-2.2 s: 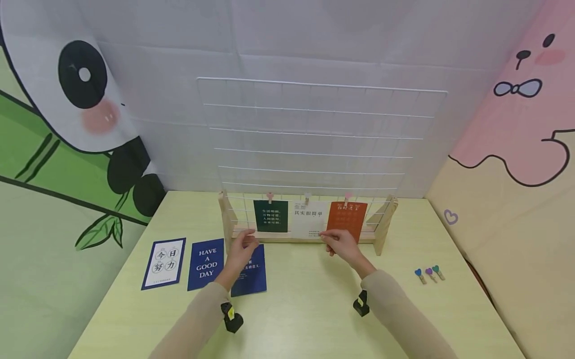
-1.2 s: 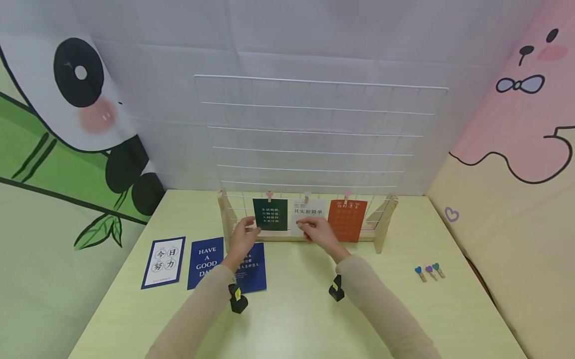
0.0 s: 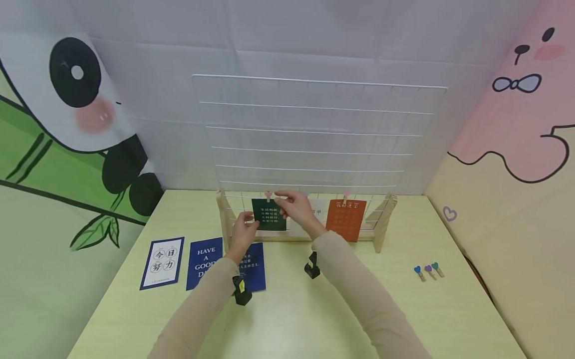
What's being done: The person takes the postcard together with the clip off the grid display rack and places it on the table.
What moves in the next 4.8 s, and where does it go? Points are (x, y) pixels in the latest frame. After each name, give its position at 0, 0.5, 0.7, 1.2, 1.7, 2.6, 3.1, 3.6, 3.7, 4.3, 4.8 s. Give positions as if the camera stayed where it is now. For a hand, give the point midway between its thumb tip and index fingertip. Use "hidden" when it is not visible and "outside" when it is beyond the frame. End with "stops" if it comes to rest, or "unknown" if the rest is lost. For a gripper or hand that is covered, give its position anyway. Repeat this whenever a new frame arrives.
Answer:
dark green postcard: (269, 214) (269, 214) (269, 215) (270, 217) (270, 218) (269, 219) (270, 220) (270, 224) (271, 225) (273, 229) (277, 235)
wooden clip with pink heart: (268, 195) (268, 195) (268, 195) (270, 195) (270, 195) (271, 194) (274, 196) (280, 202) (282, 203) (290, 210) (294, 217)
left hand: (248, 216) (249, 213) (250, 213) (251, 214) (251, 215) (250, 216) (251, 219) (251, 224) (252, 225) (253, 229) (257, 236)
right hand: (267, 196) (260, 190) (259, 189) (259, 189) (259, 190) (260, 189) (264, 191) (271, 196) (273, 198) (281, 204) (284, 211)

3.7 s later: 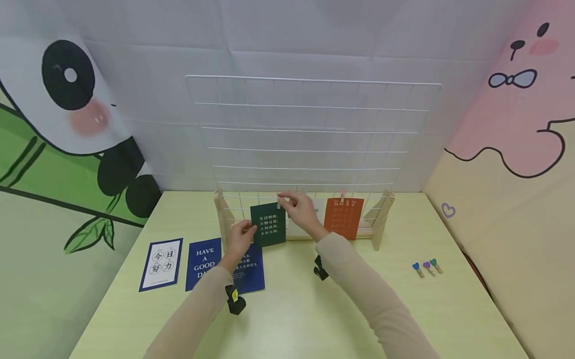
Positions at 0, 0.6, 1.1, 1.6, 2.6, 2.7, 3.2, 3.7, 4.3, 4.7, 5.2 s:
dark green postcard: (269, 224) (271, 229) (275, 235) (278, 241) (284, 258) (284, 260) (284, 264) (283, 266) stops
wooden clip with pink heart: (279, 202) (288, 209) (292, 216) (295, 222) (313, 235) (315, 236) (336, 245) (360, 253) (387, 263) (397, 268) (398, 268)
left hand: (250, 225) (251, 229) (256, 235) (257, 242) (261, 255) (262, 256) (262, 260) (260, 262) stops
right hand: (270, 198) (279, 204) (282, 211) (285, 219) (304, 231) (306, 232) (326, 240) (350, 247) (377, 257) (386, 264) (386, 264)

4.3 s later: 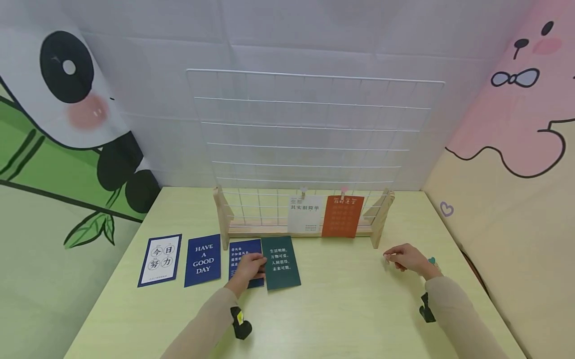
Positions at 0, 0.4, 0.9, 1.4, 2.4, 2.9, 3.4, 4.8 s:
left hand: (259, 257) (257, 257) (257, 256) (255, 258) (255, 245) (260, 238) (263, 234) (272, 223)
right hand: (377, 255) (385, 261) (385, 262) (387, 261) (369, 234) (349, 228) (335, 224) (314, 207)

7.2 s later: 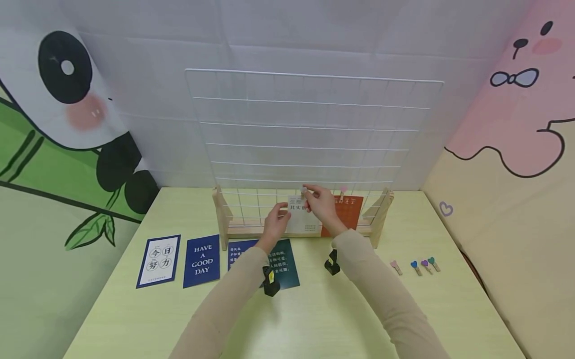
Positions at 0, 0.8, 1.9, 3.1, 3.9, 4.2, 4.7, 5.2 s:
white postcard: (304, 214) (304, 217) (304, 220) (301, 232) (304, 245) (306, 251) (311, 260) (314, 266)
wooden clip with white heart: (304, 193) (303, 193) (304, 192) (310, 201) (323, 215) (330, 223) (348, 234) (365, 246)
left hand: (282, 207) (284, 208) (282, 212) (279, 223) (281, 236) (283, 241) (287, 249) (290, 256)
right hand: (295, 187) (293, 187) (296, 186) (301, 196) (315, 210) (321, 218) (339, 230) (356, 241)

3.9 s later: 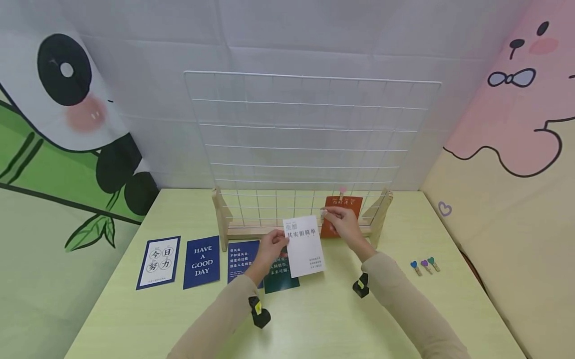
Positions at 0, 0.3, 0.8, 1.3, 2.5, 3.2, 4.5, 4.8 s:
white postcard: (304, 245) (306, 251) (310, 260) (313, 266) stops
wooden clip with white heart: (323, 215) (329, 223) (347, 234) (364, 246) (384, 265) stops
left hand: (281, 236) (283, 241) (287, 249) (290, 256) (291, 257) (289, 255) (289, 235) (291, 232)
right hand: (314, 210) (320, 218) (338, 230) (356, 241) (373, 260) (375, 261) (363, 225) (356, 216)

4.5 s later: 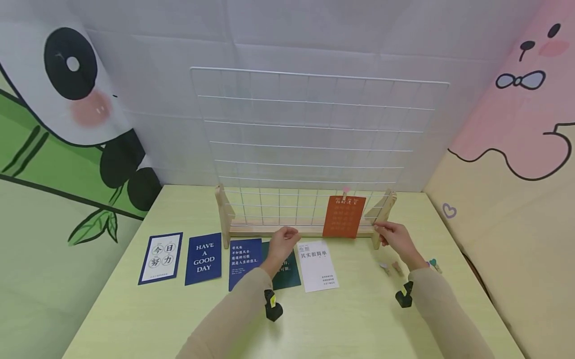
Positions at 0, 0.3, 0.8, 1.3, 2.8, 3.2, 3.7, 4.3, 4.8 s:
left hand: (291, 234) (294, 231) (298, 226) (305, 226) (316, 215) (320, 214) (320, 215) (320, 206) (322, 203)
right hand: (365, 225) (359, 216) (351, 206) (345, 205) (335, 186) stops

